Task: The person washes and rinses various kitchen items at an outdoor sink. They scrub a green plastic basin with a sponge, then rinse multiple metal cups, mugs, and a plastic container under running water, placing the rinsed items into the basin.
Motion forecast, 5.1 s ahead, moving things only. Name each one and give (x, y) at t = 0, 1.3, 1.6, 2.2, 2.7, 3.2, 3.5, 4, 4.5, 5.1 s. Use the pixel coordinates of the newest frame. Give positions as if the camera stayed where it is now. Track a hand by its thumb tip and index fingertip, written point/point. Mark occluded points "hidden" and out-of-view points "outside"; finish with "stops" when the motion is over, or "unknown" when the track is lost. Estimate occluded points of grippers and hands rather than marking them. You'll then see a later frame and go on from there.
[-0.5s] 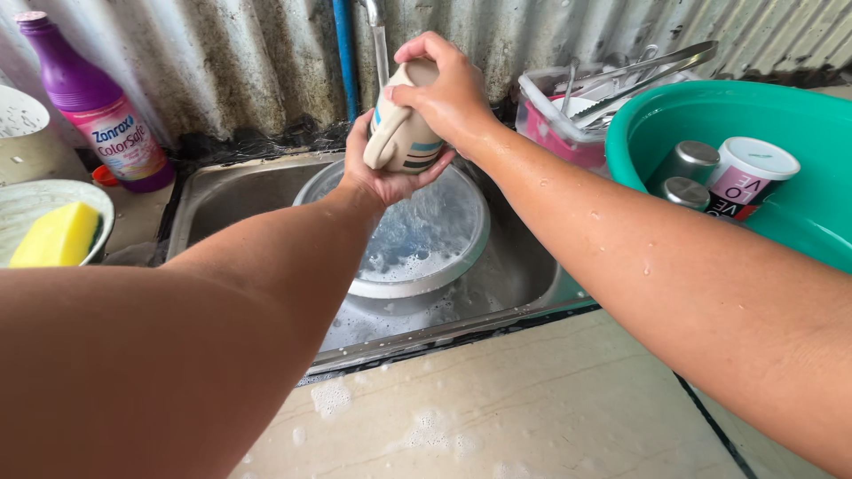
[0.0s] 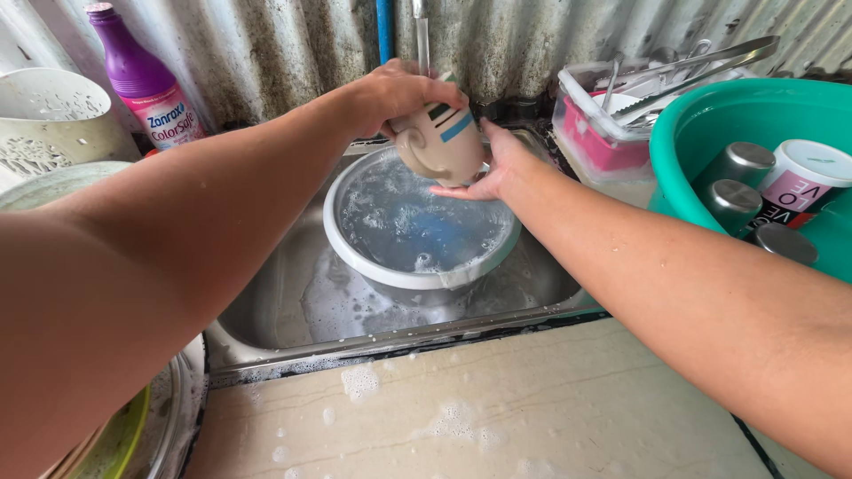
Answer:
cream mug with stripes: (442, 140) (476, 109) (833, 50) outside outside stops
clear drinking glass: hidden hidden hidden hidden hidden (393, 207) (437, 121) (441, 133) (428, 137) (513, 104)
left hand: (454, 107)/(430, 94) (421, 127)/(434, 127) (703, 60)/(712, 55) (823, 231)/(817, 227) (469, 185)/(448, 176) (419, 207)/(406, 201) (428, 80)/(437, 102) (442, 96)/(426, 104) (437, 89)/(409, 94) (475, 104)/(483, 121)
right hand: (479, 119)/(456, 151) (469, 104)/(500, 42) (797, 60)/(827, 14) (826, 212)/outside (608, 80)/(637, 22) (439, 183)/(443, 193) (455, 89)/(467, 99) (456, 121)/(449, 134) (466, 127)/(450, 155) (484, 109)/(519, 40)

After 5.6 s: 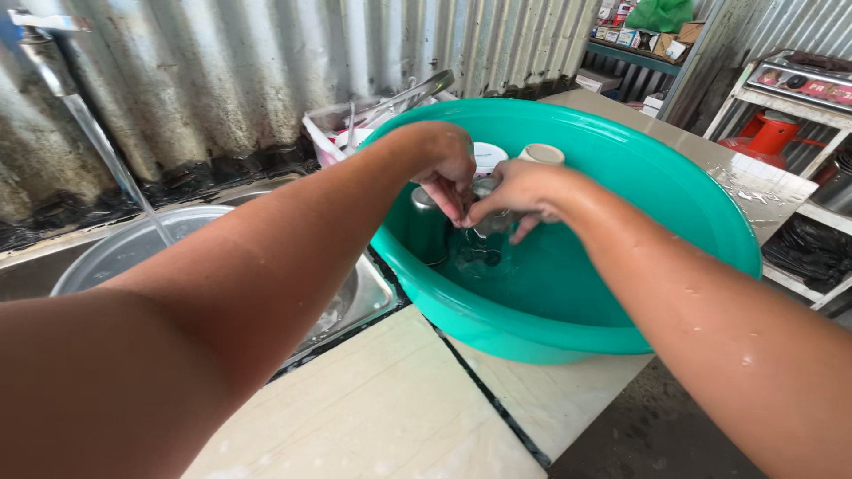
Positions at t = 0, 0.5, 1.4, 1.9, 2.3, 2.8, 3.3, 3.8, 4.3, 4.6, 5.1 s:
blue plastic cup: (222, 307) (222, 307) (202, 271) (257, 258) (257, 252) (264, 275) (268, 280) (273, 313) stops
stainless steel tumbler: hidden hidden (183, 209) (180, 277) (186, 217) (176, 212) (164, 195) (155, 201) (162, 163) (152, 155) (215, 195)
left hand: (461, 199)/(468, 208) (314, 162)/(309, 175) (184, 224)/(175, 207) (201, 237)/(219, 250) (195, 196)/(168, 182) (154, 165)/(162, 168) (163, 164)/(141, 157) (97, 176)/(127, 190) (172, 136)/(131, 131) (165, 144)/(115, 125) (173, 202)/(221, 218)
right hand: (470, 224)/(489, 194) (445, 203)/(447, 147) (198, 225)/(227, 234) (177, 282)/(222, 269) (202, 271)/(248, 229) (146, 238)/(181, 161) (160, 240)/(187, 186) (115, 173)/(130, 180) (226, 199)/(229, 233) (224, 197)/(230, 228) (176, 186)/(199, 162)

